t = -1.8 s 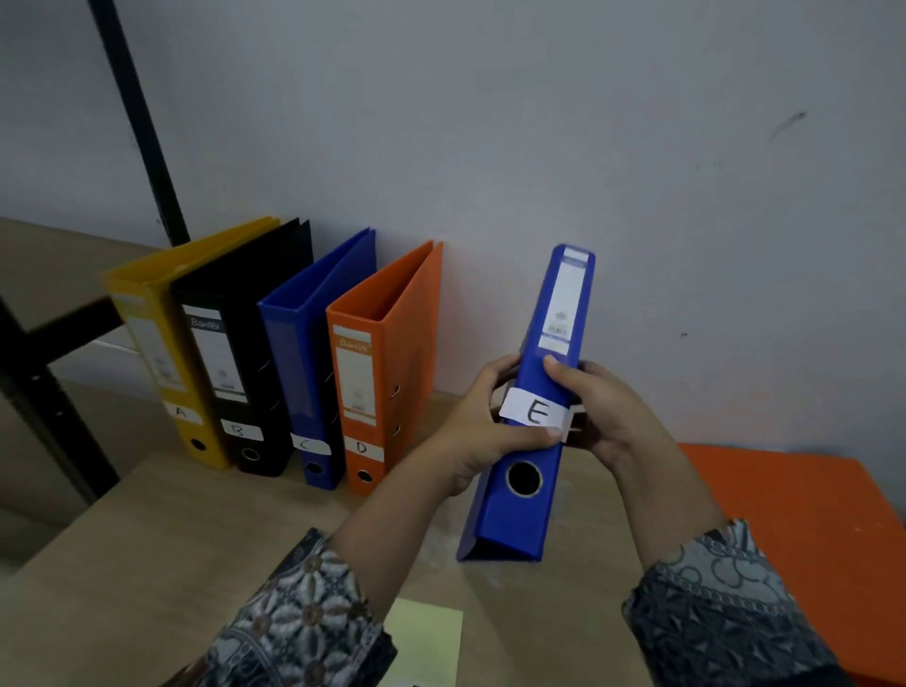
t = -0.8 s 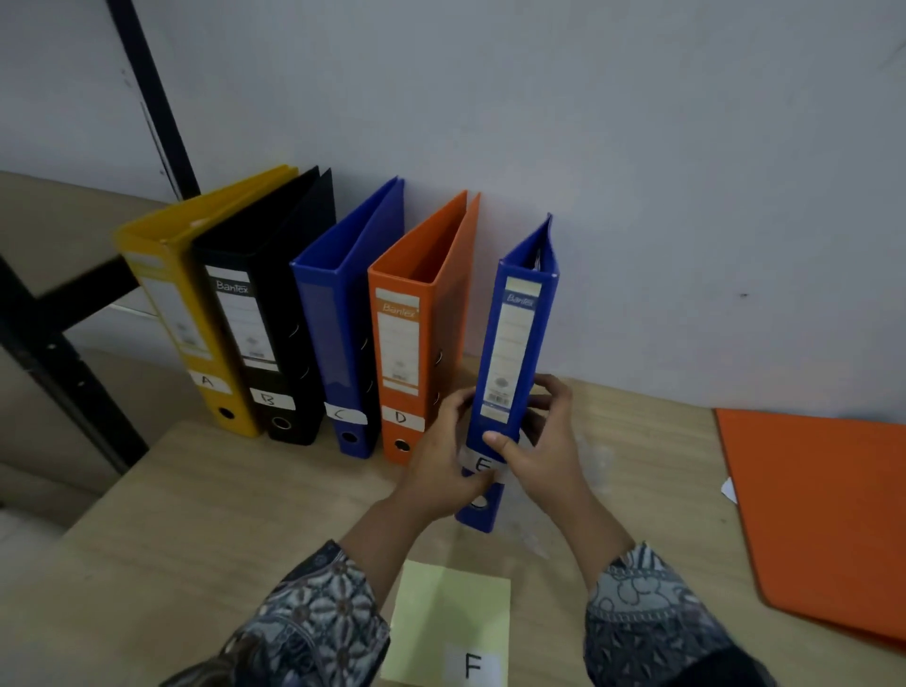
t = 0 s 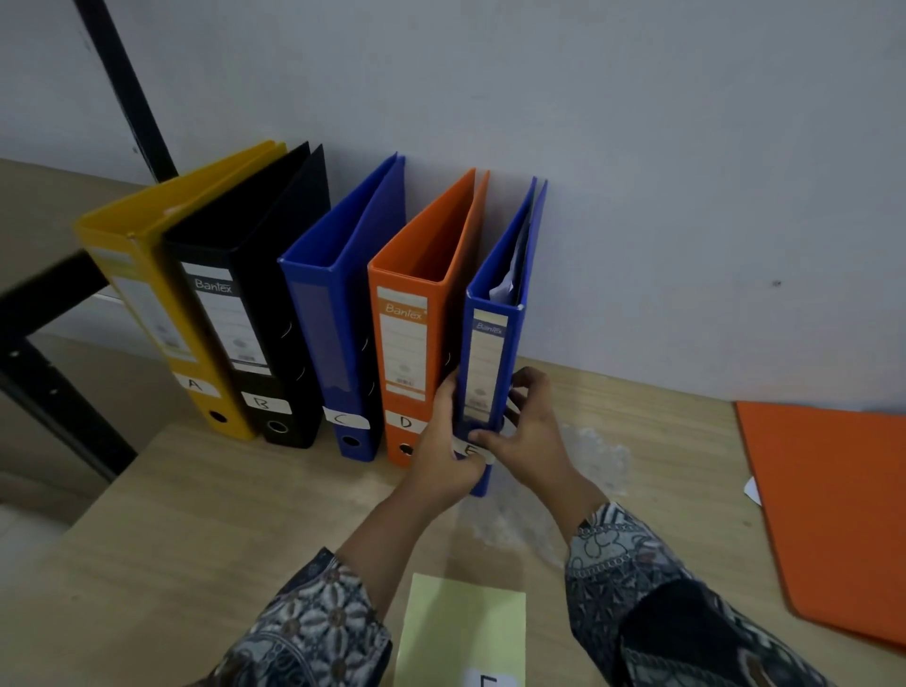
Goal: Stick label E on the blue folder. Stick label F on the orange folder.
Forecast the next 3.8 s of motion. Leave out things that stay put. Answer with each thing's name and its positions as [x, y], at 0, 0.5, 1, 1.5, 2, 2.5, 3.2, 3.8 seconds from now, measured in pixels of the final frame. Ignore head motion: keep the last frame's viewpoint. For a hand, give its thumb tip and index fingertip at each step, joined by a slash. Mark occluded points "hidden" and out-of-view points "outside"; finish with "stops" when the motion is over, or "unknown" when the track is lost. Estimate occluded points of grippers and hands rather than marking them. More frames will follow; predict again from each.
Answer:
left hand: [479, 458]/[466, 372] [480, 470]/[450, 376] [441, 569]/[448, 504] outside/[486, 621] outside/[469, 658] outside/[483, 614] outside/[481, 614] outside/[481, 605]
right hand: [471, 433]/[508, 376] [462, 439]/[508, 379] [476, 471]/[512, 420] [505, 655]/[504, 629] outside/[514, 665] outside/[511, 659] [521, 670]/[515, 669] [525, 658]/[527, 663]

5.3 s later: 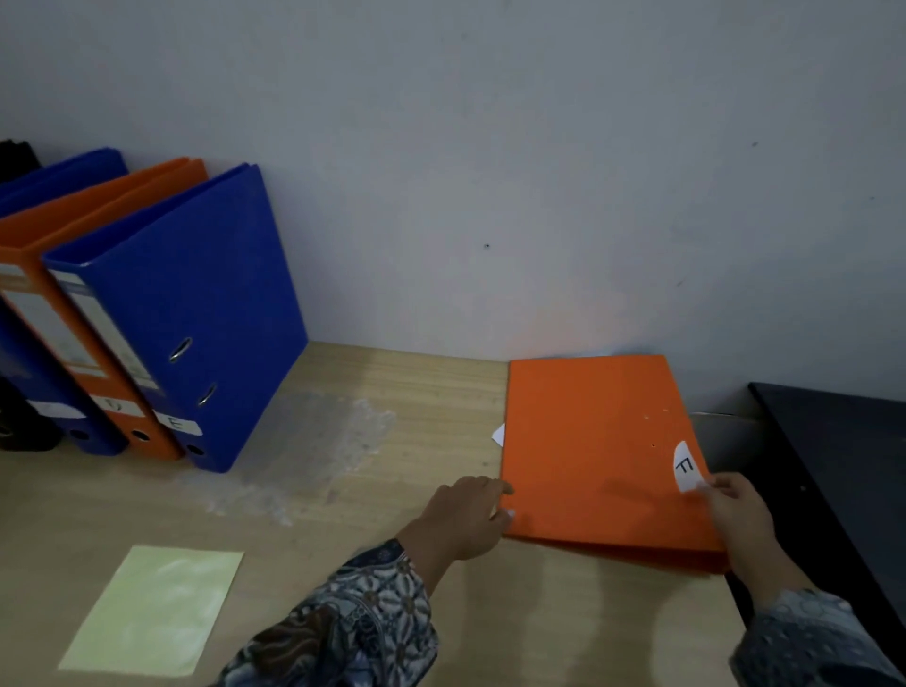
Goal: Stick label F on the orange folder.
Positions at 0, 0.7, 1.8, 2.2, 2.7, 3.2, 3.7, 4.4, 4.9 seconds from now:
orange folder with papers: [602, 456] [608, 450] [453, 400] stops
white label F: [687, 466] [696, 459] [341, 421] [419, 338] [424, 353] [423, 356] stops
left hand: [511, 507]/[507, 484] [536, 499]/[525, 475] [443, 335]/[426, 333] [414, 315]/[431, 316] [409, 303]/[412, 312] [414, 335]/[411, 302] [417, 350]/[413, 300] [411, 336]/[406, 301] [397, 329]/[401, 299]
right hand: [693, 496]/[698, 495] [708, 483]/[706, 481] [378, 420]/[388, 407] [453, 335]/[445, 344] [443, 335]/[445, 342] [438, 335]/[443, 343] [438, 335]/[440, 341] [428, 336]/[459, 307] [452, 338]/[457, 330]

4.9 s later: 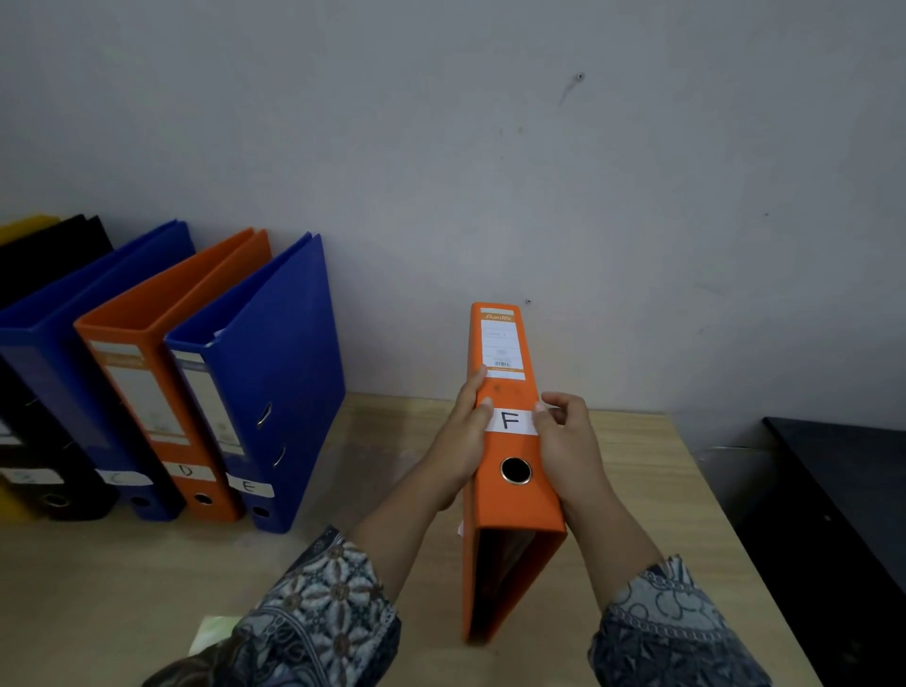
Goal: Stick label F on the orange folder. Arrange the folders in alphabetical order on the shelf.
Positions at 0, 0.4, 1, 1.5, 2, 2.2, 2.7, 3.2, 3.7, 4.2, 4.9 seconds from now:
orange folder with papers: [510, 453] [501, 454] [469, 456] [414, 431] [363, 413] [348, 406] [351, 395] [360, 391] stops
white label F: [511, 421] [501, 421] [472, 432] [419, 465] [355, 498] [345, 498] [348, 485] stops
left hand: [489, 393]/[484, 362] [488, 391]/[478, 363] [459, 411]/[458, 399] [402, 452]/[387, 384] [331, 422]/[325, 380] [315, 436]/[314, 395] [313, 434]/[313, 406] [313, 453]/[306, 423] [311, 476]/[296, 447] [284, 551]/[273, 508] [62, 607]/[74, 560]
right hand: [538, 399]/[539, 390] [507, 398]/[524, 400] [490, 400]/[463, 419] [432, 377]/[422, 364] [360, 447]/[371, 401] [349, 461]/[370, 410] [347, 457]/[376, 408] [343, 459]/[374, 409] [340, 471]/[385, 413] [349, 536]/[394, 485] [139, 597]/[141, 565]

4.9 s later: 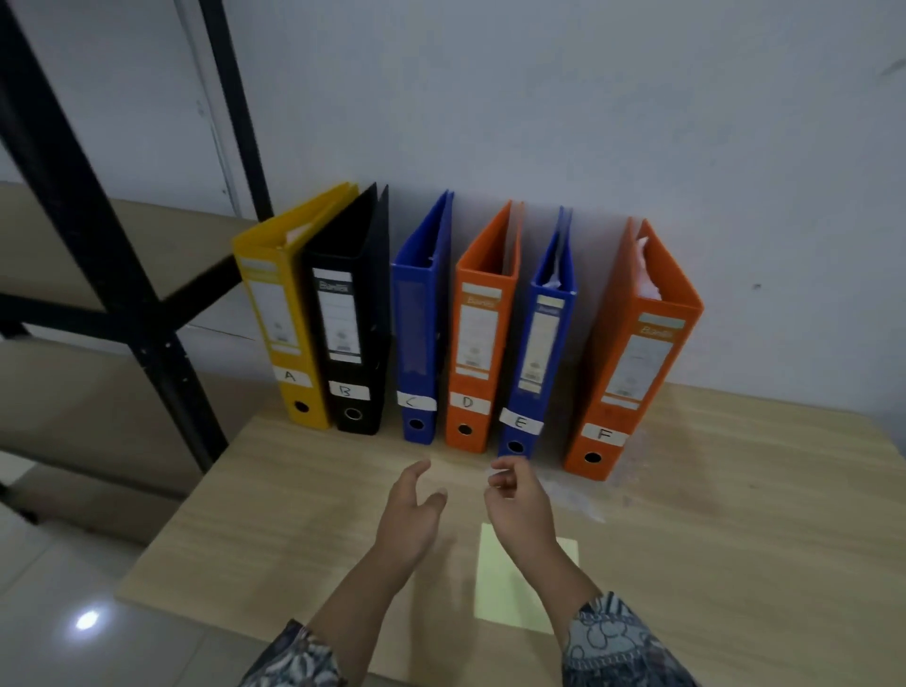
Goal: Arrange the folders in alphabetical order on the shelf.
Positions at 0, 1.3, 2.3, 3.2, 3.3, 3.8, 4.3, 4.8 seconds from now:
yellow folder labelled A: [283, 312] [281, 299] [207, 356] outside outside outside outside outside
left hand: [440, 485]/[429, 454] [267, 347]/[273, 312] [174, 394]/[213, 377] outside/[26, 351] outside unknown
right hand: [489, 489]/[488, 465] [278, 368]/[310, 331] [164, 413]/[249, 388] outside/[32, 381] outside unknown

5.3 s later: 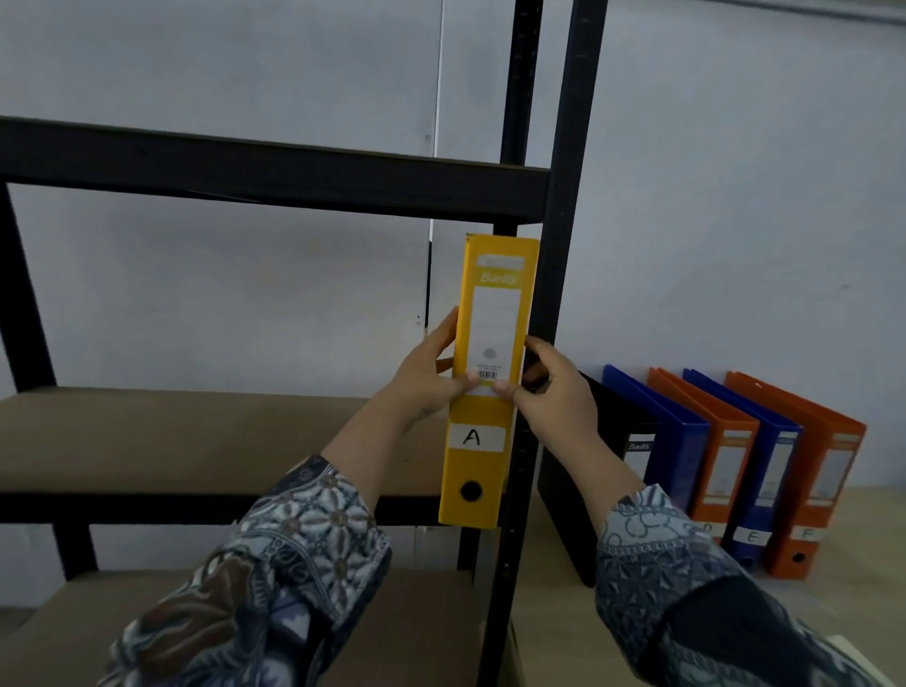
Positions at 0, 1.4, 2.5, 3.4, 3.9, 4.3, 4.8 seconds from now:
yellow folder labelled A: [487, 382] [490, 364] [498, 342] stops
black folder labelled B: [616, 446] [616, 446] [616, 446] [626, 490] [642, 548] [702, 649] outside
left hand: [483, 369]/[459, 306] [492, 363]/[441, 312] [625, 496]/[608, 453] [616, 492]/[598, 468] [630, 559]/[600, 514] [663, 576]/[623, 518] [700, 593]/[635, 492]
right hand: [495, 374]/[522, 330] [524, 393]/[568, 373] [654, 490]/[662, 466] [638, 500]/[633, 478] [651, 572]/[653, 527] [696, 596]/[694, 562] [818, 631]/[750, 521]

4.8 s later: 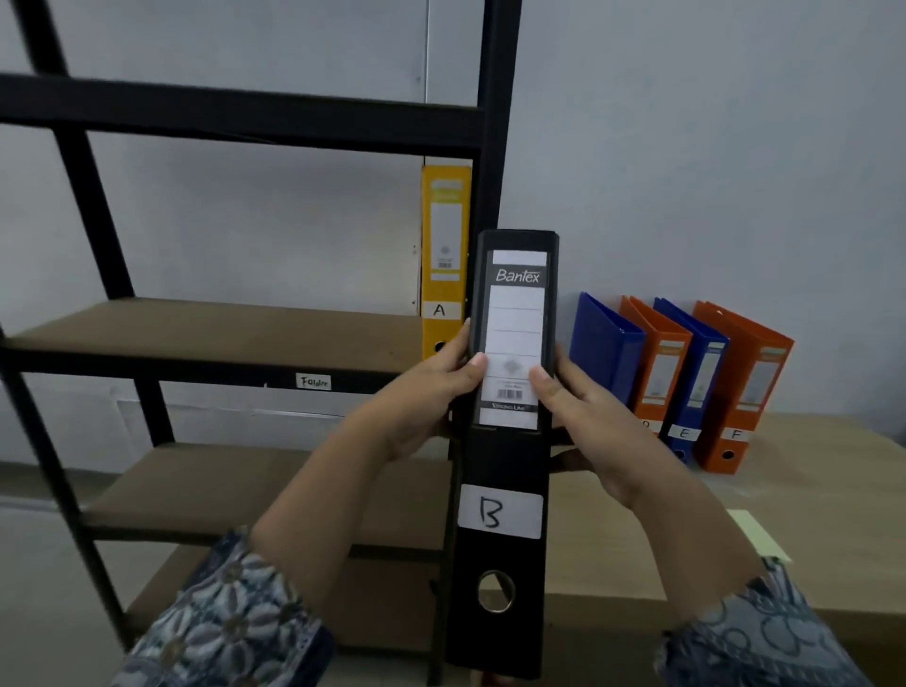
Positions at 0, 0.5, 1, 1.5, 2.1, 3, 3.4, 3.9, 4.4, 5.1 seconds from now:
black folder labelled B: [507, 446] [405, 424] [375, 319] [367, 301] [363, 260] [391, 259] stops
left hand: [490, 356]/[482, 319] [378, 311]/[408, 260] [346, 286]/[348, 213] [344, 275]/[348, 215] [339, 246]/[341, 184] [382, 262]/[373, 214] [386, 260]/[370, 220] [388, 294]/[388, 268] [531, 394]/[551, 363] [607, 381]/[593, 353]
right hand: [531, 361]/[533, 327] [434, 316]/[430, 269] [393, 297]/[407, 232] [383, 276]/[395, 232] [379, 243]/[398, 195] [400, 252]/[424, 242] [410, 261]/[430, 258] [450, 311]/[458, 308] [559, 380]/[565, 379] [634, 371]/[643, 360]

